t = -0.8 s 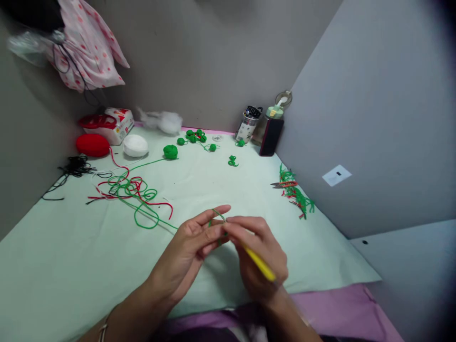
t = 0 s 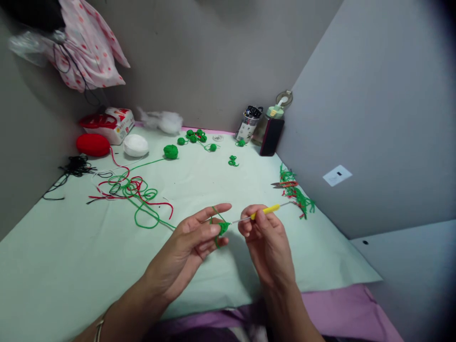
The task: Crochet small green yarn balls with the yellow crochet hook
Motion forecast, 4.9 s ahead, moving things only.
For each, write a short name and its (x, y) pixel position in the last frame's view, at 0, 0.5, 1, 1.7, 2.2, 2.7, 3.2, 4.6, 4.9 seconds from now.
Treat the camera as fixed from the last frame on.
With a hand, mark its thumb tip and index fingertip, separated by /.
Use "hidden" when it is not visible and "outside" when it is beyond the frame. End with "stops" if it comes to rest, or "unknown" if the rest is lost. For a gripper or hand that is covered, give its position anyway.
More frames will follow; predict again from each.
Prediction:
yellow crochet hook: (265, 211) (269, 217) (268, 267) (267, 249) (272, 230) (282, 242) (255, 279) (271, 217) (269, 225)
left hand: (227, 222)/(231, 206) (229, 227)/(227, 206) (226, 225)/(223, 204) (230, 221)/(226, 203) (229, 224)/(227, 204) (224, 224)/(223, 203) (230, 228)/(224, 203) (224, 219)/(226, 202) (222, 218)/(221, 201)
right hand: (257, 209)/(248, 214) (255, 217)/(242, 221) (237, 246)/(229, 230) (235, 234)/(225, 228) (244, 222)/(237, 221) (252, 234)/(241, 228) (230, 244)/(219, 235) (257, 215)/(247, 216) (255, 221)/(246, 222)

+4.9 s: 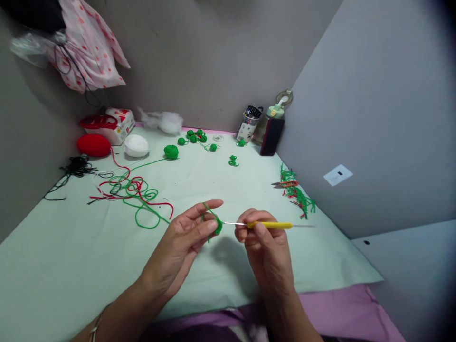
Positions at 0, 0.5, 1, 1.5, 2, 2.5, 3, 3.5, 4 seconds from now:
yellow crochet hook: (269, 225) (274, 231) (278, 231) (269, 260) (274, 221) (270, 279) (275, 234) (273, 228) (272, 229)
small green crochet piece: (217, 226) (219, 226) (220, 226) (227, 230) (229, 232) (226, 231) (227, 230) (223, 228) (227, 229)
left hand: (222, 219)/(221, 202) (225, 223)/(223, 204) (226, 221)/(222, 205) (231, 224)/(224, 200) (231, 224)/(218, 193) (232, 228)/(215, 193) (234, 227)/(227, 201) (227, 219)/(225, 205) (232, 227)/(228, 201)
right hand: (255, 221)/(246, 222) (251, 225)/(241, 223) (253, 226)/(244, 229) (239, 237)/(231, 232) (260, 219)/(247, 223) (235, 245)/(222, 237) (246, 226)/(237, 225) (250, 222)/(238, 224) (245, 224)/(237, 222)

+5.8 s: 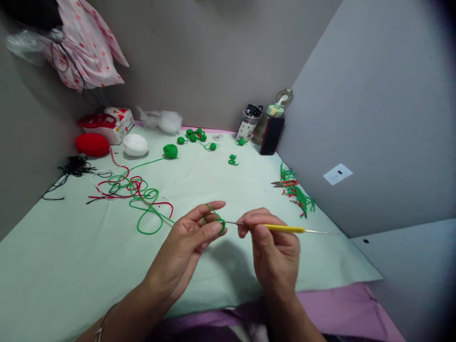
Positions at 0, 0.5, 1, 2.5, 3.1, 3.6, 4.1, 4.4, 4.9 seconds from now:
yellow crochet hook: (280, 228) (277, 223) (246, 277) (271, 215) (273, 220) (266, 279) (276, 241) (277, 244) (275, 226)
left hand: (227, 221)/(225, 205) (228, 227)/(226, 208) (232, 226)/(226, 202) (227, 222)/(229, 208) (229, 225)/(229, 209) (229, 227)/(224, 203) (235, 229)/(233, 207) (227, 219)/(228, 209) (232, 224)/(228, 203)
right hand: (252, 222)/(244, 223) (260, 222)/(246, 224) (231, 241)/(218, 231) (260, 213)/(249, 217) (259, 218)/(246, 221) (235, 245)/(221, 236) (244, 230)/(234, 228) (245, 233)/(238, 224) (251, 222)/(243, 220)

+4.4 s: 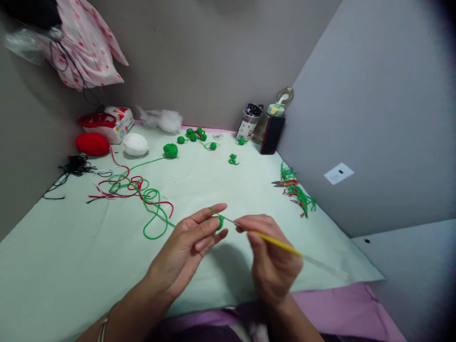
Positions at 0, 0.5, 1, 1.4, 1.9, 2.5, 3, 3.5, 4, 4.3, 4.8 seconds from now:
yellow crochet hook: (277, 243) (275, 225) (272, 228) (277, 220) (271, 277) (273, 247) (273, 233) (279, 229) (280, 238) (276, 263) (283, 233)
small green crochet piece: (220, 222) (225, 228) (227, 229) (226, 230) (225, 229) (229, 229) (228, 231) (222, 227) (229, 231) (230, 228) (222, 228)
left hand: (226, 218)/(228, 208) (231, 223)/(228, 202) (233, 226)/(229, 206) (229, 226)/(227, 206) (232, 226)/(225, 200) (233, 225)/(228, 204) (234, 224)/(230, 205) (226, 223)/(220, 202) (235, 228)/(225, 200) (231, 223)/(227, 204) (225, 220)/(224, 203)
right hand: (245, 232)/(238, 223) (250, 221)/(242, 219) (246, 223)/(236, 223) (261, 219)/(246, 221) (234, 245)/(224, 234) (239, 235)/(228, 227) (247, 226)/(238, 226) (258, 222)/(249, 222) (248, 231)/(243, 228) (245, 238)/(239, 230) (268, 226)/(258, 226)

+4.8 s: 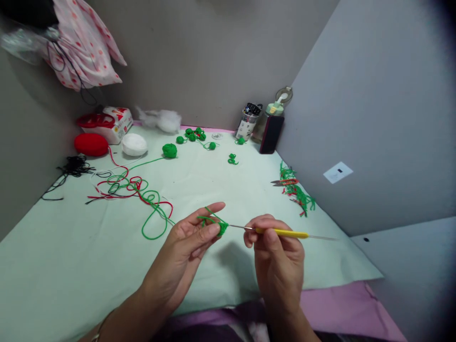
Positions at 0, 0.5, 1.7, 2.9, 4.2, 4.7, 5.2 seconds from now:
yellow crochet hook: (282, 233) (284, 232) (294, 254) (295, 249) (237, 183) (210, 171) (220, 167)
small green crochet piece: (222, 228) (220, 232) (230, 233) (227, 230) (195, 182) (185, 185) (184, 186)
left hand: (225, 221)/(224, 204) (227, 228)/(227, 207) (237, 228)/(233, 206) (233, 226)/(228, 227) (198, 171)/(197, 154) (180, 175)/(179, 157) (182, 177)/(179, 158)
right hand: (267, 226)/(257, 226) (267, 226)/(255, 228) (261, 238)/(252, 234) (262, 238)/(253, 235) (204, 177)/(192, 174) (192, 172)/(185, 171) (206, 168)/(194, 176)

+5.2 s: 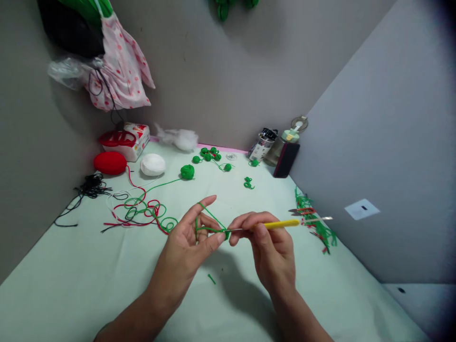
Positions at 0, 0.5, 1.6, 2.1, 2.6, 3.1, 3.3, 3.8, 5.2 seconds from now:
yellow crochet hook: (276, 224) (288, 241) (268, 220) (280, 257) (243, 282) (270, 239) (267, 252) (264, 224) (270, 220)
left hand: (227, 226)/(215, 196) (227, 223)/(220, 202) (231, 227)/(228, 211) (226, 232)/(223, 212) (234, 232)/(228, 212) (232, 231)/(225, 211) (228, 224)/(230, 214) (226, 222)/(224, 214) (227, 227)/(225, 212)
right hand: (257, 222)/(243, 229) (255, 232)/(241, 232) (253, 216)/(242, 224) (245, 244)/(232, 242) (226, 250)/(214, 243) (238, 234)/(229, 230) (239, 235)/(229, 229) (247, 221)/(238, 222) (258, 219)/(245, 227)

